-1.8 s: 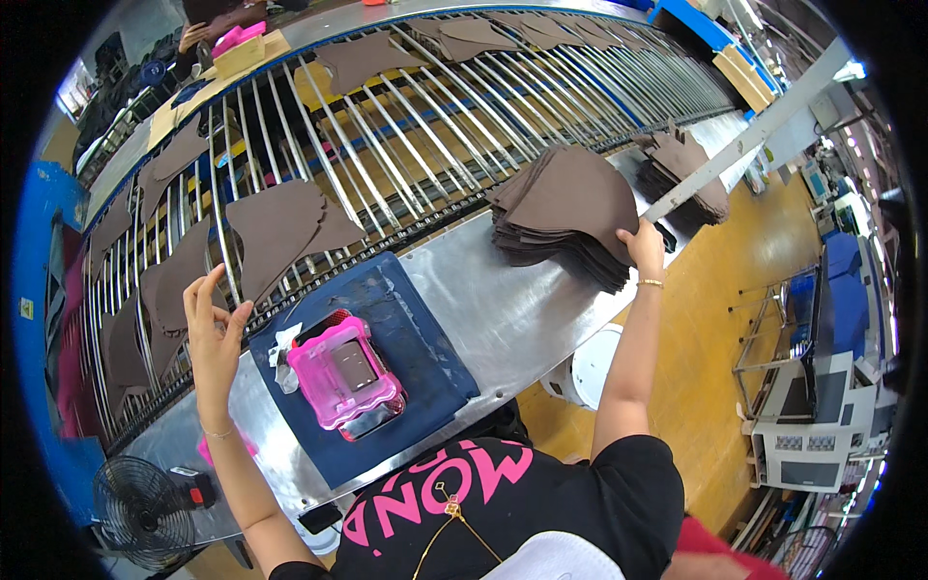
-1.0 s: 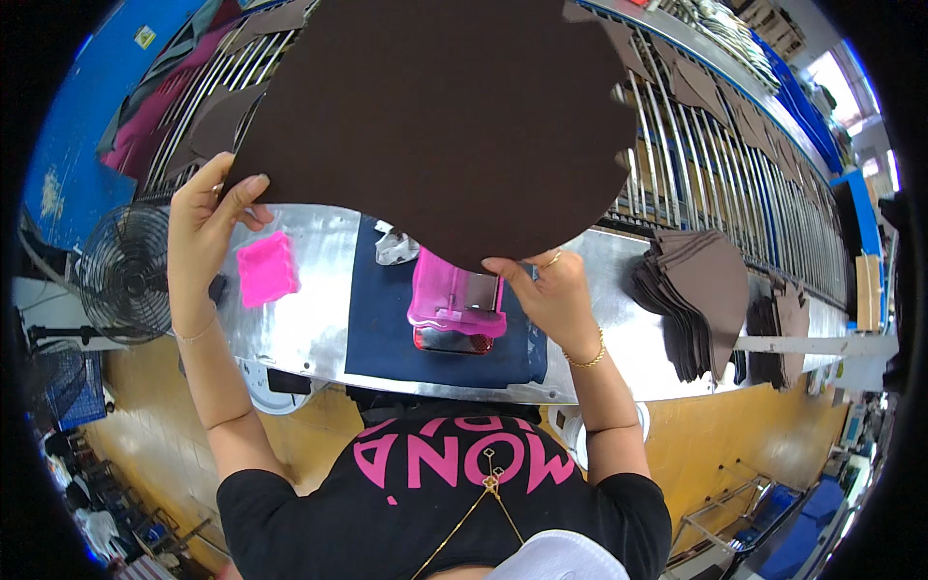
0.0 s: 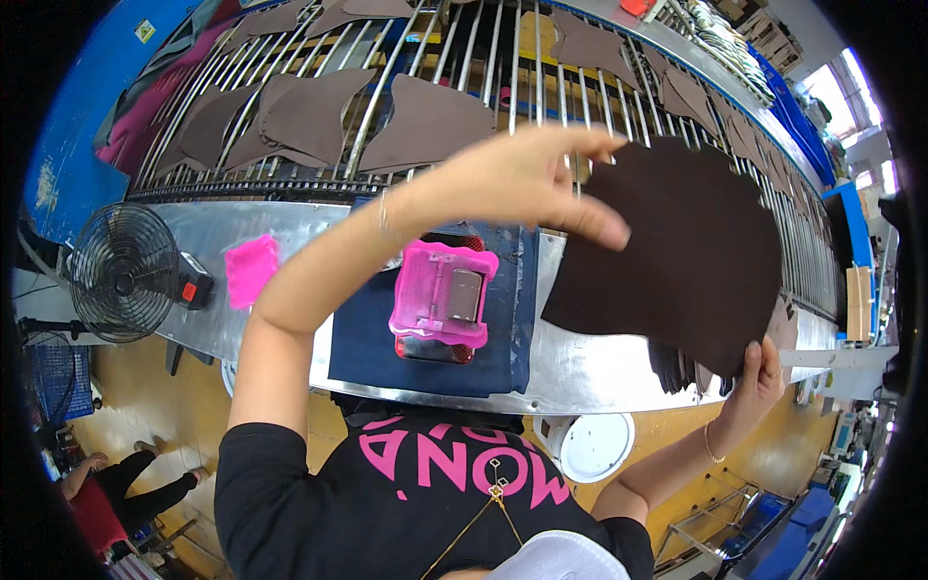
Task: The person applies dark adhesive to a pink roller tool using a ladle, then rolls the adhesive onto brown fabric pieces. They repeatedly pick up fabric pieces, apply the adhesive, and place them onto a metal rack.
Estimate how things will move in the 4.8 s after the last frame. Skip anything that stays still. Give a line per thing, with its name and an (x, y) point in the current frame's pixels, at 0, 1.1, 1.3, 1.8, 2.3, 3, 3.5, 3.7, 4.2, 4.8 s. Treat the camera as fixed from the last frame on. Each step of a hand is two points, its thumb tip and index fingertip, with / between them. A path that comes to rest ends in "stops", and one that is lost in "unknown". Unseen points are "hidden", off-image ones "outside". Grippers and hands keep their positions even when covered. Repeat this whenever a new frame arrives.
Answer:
brown fabric piece: (674, 254) (458, 127) (430, 148) stops
brown fabric piece: hidden (699, 300) (704, 301) (635, 111) (412, 155) (656, 338) (656, 219) (586, 117) (427, 86) (414, 100)
left hand: (611, 243)/(589, 201) (411, 127)/(395, 117) (424, 127)/(410, 113) (492, 183)/(497, 130) (244, 215)/(236, 203) (491, 309)/(516, 285) (601, 172)/(586, 157) (512, 105)/(510, 96) (409, 121)/(386, 113) (401, 138)/(380, 132)
right hand: (755, 343)/(755, 331) (707, 355)/(726, 364) (722, 356)/(733, 349) (697, 272)/(694, 248) (473, 281)/(476, 270) (695, 363)/(696, 357) (769, 273)/(776, 260) (776, 250)/(789, 233) (712, 361)/(726, 367) (711, 358)/(724, 366)

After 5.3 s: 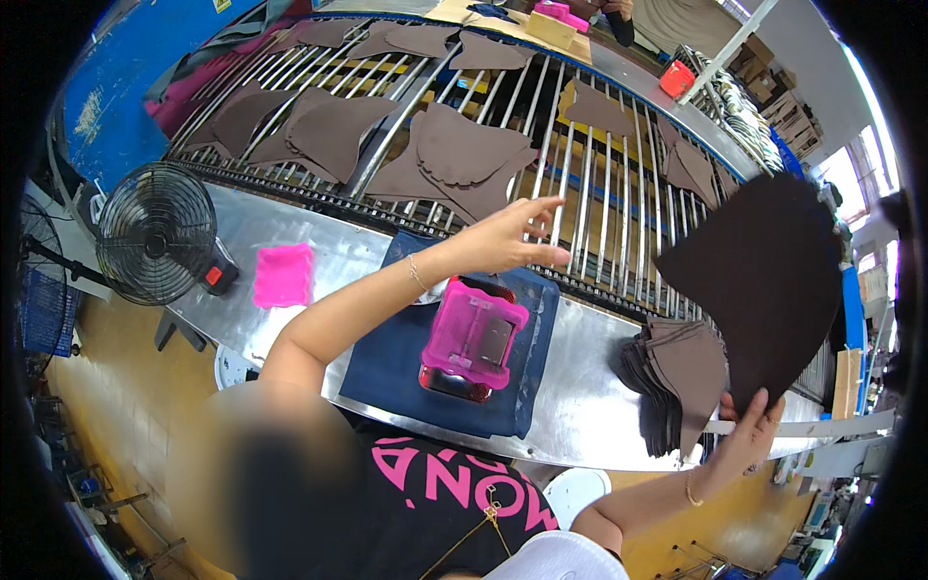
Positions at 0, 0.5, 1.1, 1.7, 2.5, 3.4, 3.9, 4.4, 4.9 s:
brown fabric piece: (761, 283) (535, 204) (569, 358) (669, 347) (415, 72) (409, 91) (391, 87) stops
brown fabric piece: (692, 365) (692, 365) (692, 365) (692, 365) (692, 365) (692, 365) (684, 365) (703, 381) (667, 222)
left hand: (551, 244)/(554, 204) (326, 188)/(330, 181) (446, 299)/(450, 294) (610, 308)/(635, 247) (391, 108)/(384, 104) (389, 102)/(373, 108) (414, 146)/(409, 132) (460, 240)/(461, 216) (504, 233)/(508, 207)
right hand: (761, 391)/(770, 383) (521, 323)/(524, 315) (593, 394)/(593, 392) (779, 390)/(780, 385) (730, 379)/(734, 374) (709, 433)/(714, 433) (682, 420)/(695, 426) (707, 424)/(719, 425) (678, 356)/(697, 333)

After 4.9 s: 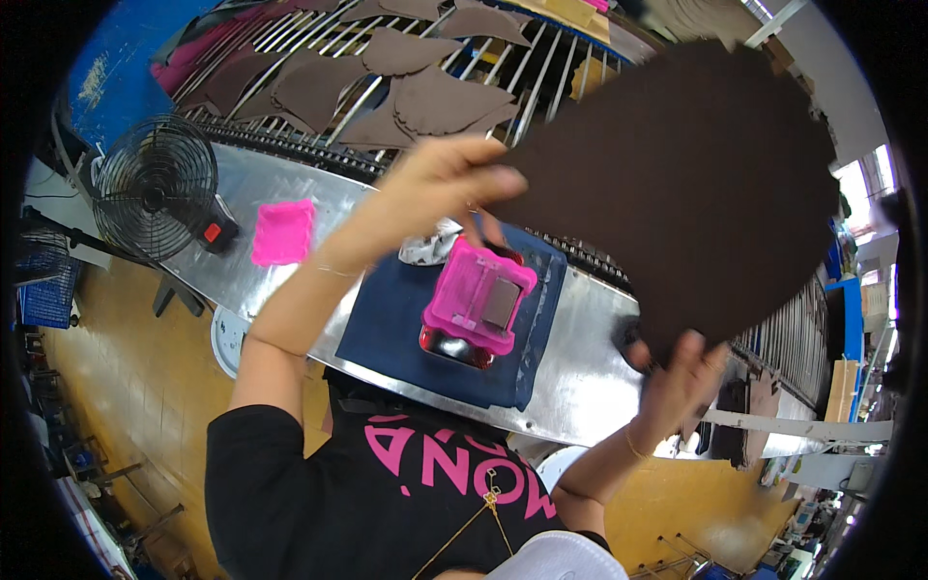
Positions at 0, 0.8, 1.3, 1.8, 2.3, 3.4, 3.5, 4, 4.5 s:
brown fabric piece: (682, 188) (579, 325) (683, 227) (560, 189) stops
brown fabric piece: hidden (693, 347) (693, 347) (693, 347) (690, 355) (496, 157) (495, 179) (615, 371) (677, 292)
left hand: (511, 185)/(515, 161) (444, 265)/(448, 258) (538, 246)/(541, 231) (396, 199)/(404, 182) (433, 199)/(441, 185) (301, 181)/(302, 176) (316, 200)/(318, 196) (488, 295)/(494, 288) (595, 192)/(593, 170)
right hand: (688, 331)/(707, 308) (586, 368)/(587, 361) (715, 318)/(718, 306) (616, 220)/(631, 215) (688, 414)/(702, 423) (512, 296)/(516, 284) (525, 305)/(525, 294) (612, 409)/(619, 404) (750, 323)/(753, 309)

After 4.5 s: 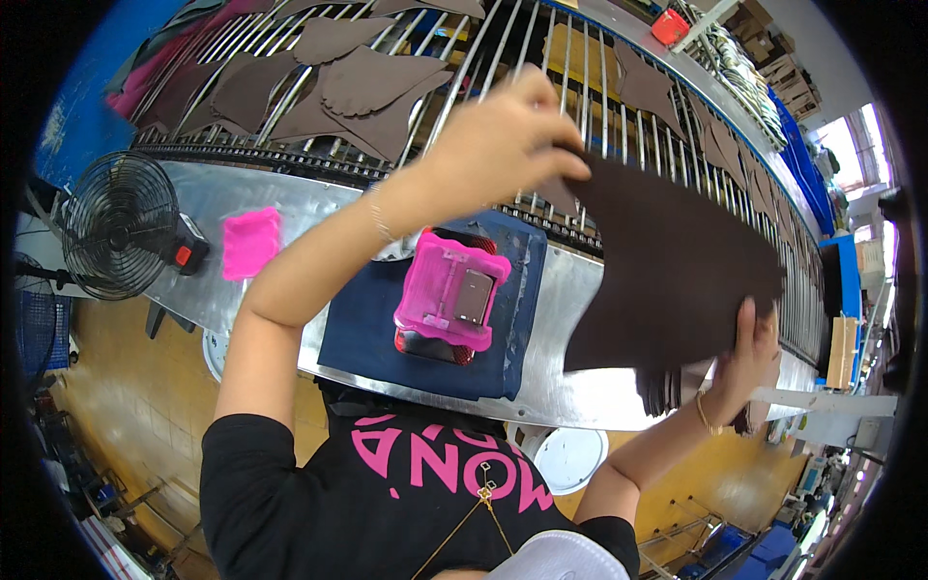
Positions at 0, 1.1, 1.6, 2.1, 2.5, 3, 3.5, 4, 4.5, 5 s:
brown fabric piece: (667, 268) (479, 127) stops
brown fabric piece: hidden (690, 325) (684, 322) (685, 322) (733, 266) (446, 131) (485, 142) (513, 281) (689, 326) (592, 146)
left hand: (568, 171)/(564, 147) (359, 150)/(360, 122) (397, 177)/(397, 139) (412, 191)/(409, 150) (473, 208)/(481, 164) (320, 175)/(317, 111) (269, 164)/(274, 147) (378, 245)/(381, 238) (603, 298)/(619, 260) (529, 145)/(527, 147)
right hand: (747, 300)/(749, 284) (693, 367)/(704, 379) (689, 375)/(697, 387) (696, 375)/(709, 383) (760, 352)/(765, 342) (580, 246)/(599, 223) (495, 274)/(503, 264) (565, 327)/(557, 320) (748, 398)/(751, 396) (754, 342)/(772, 329)

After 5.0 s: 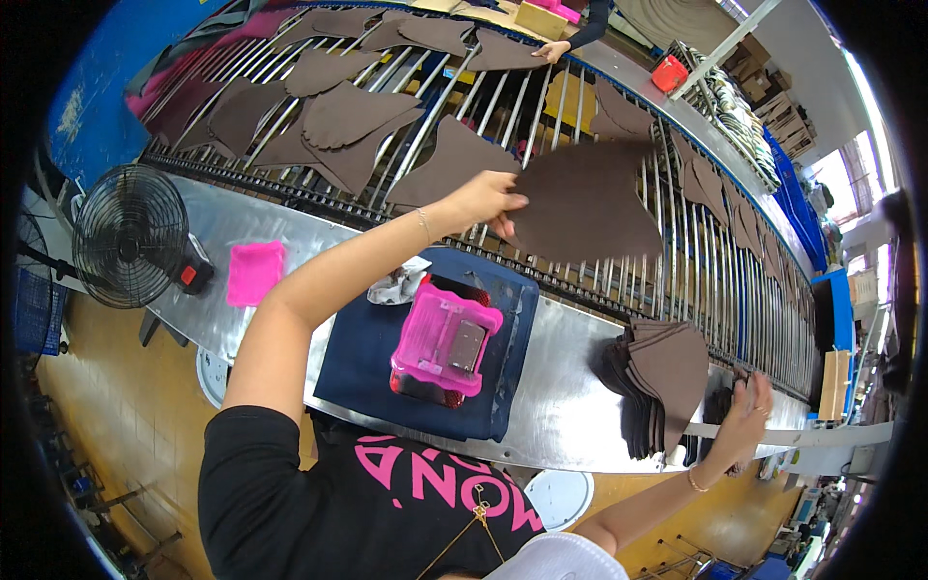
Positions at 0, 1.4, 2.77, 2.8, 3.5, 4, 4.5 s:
brown fabric piece: (584, 203) (434, 124) stops
brown fabric piece: (676, 365) (683, 234) (674, 351) (671, 342) (489, 171) (481, 169) (481, 169)
left hand: (526, 199)/(523, 200) (523, 237)/(524, 202) (555, 362)/(602, 300) (579, 349)/(622, 278) (450, 149)/(446, 150) (456, 169)/(448, 141) (479, 221)/(486, 191)
right hand: (737, 384)/(754, 371) (710, 374)/(721, 372) (721, 435)/(725, 427) (730, 427)/(733, 419) (685, 424)/(693, 425) (691, 427)/(701, 428) (670, 413)/(681, 421)

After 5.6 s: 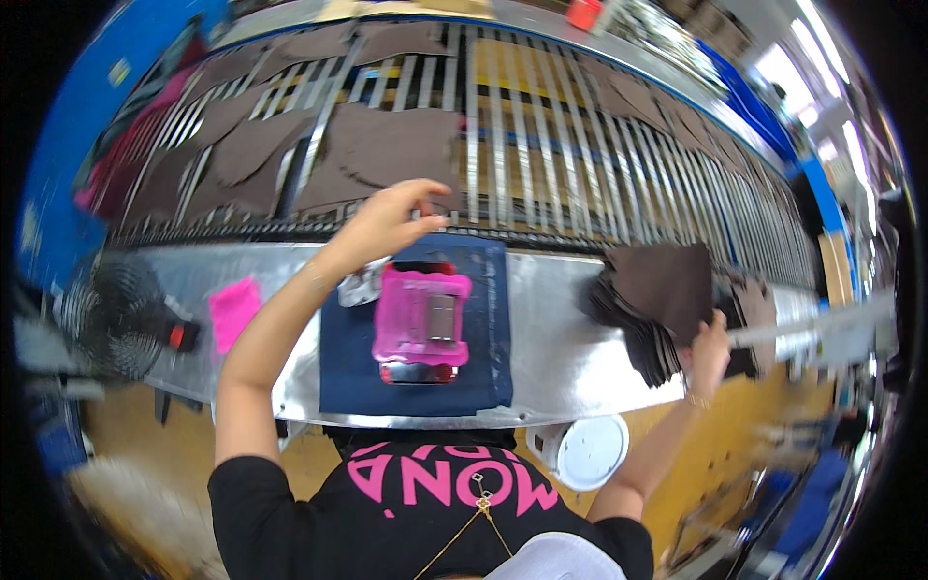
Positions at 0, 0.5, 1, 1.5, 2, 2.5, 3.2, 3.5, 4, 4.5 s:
brown fabric piece: (670, 287) (544, 117) (426, 217) (615, 313) (590, 221) (333, 84) (313, 99) (309, 102) stops
left hand: (442, 223)/(446, 192) (336, 178)/(343, 166) (267, 276)/(265, 272) (457, 320)/(457, 311) (509, 193)/(503, 174) (304, 122)/(304, 117) (301, 119)/(297, 122) (282, 118)/(287, 130) (218, 166)/(224, 165) (285, 189)/(286, 174)
right hand: (700, 323)/(711, 313) (579, 270)/(588, 255) (487, 308)/(483, 300) (654, 351)/(658, 342) (720, 200)/(716, 183) (664, 242)/(666, 236) (659, 304)/(663, 301) (676, 312)/(679, 308) (684, 335)/(699, 347) (683, 337)/(706, 341)

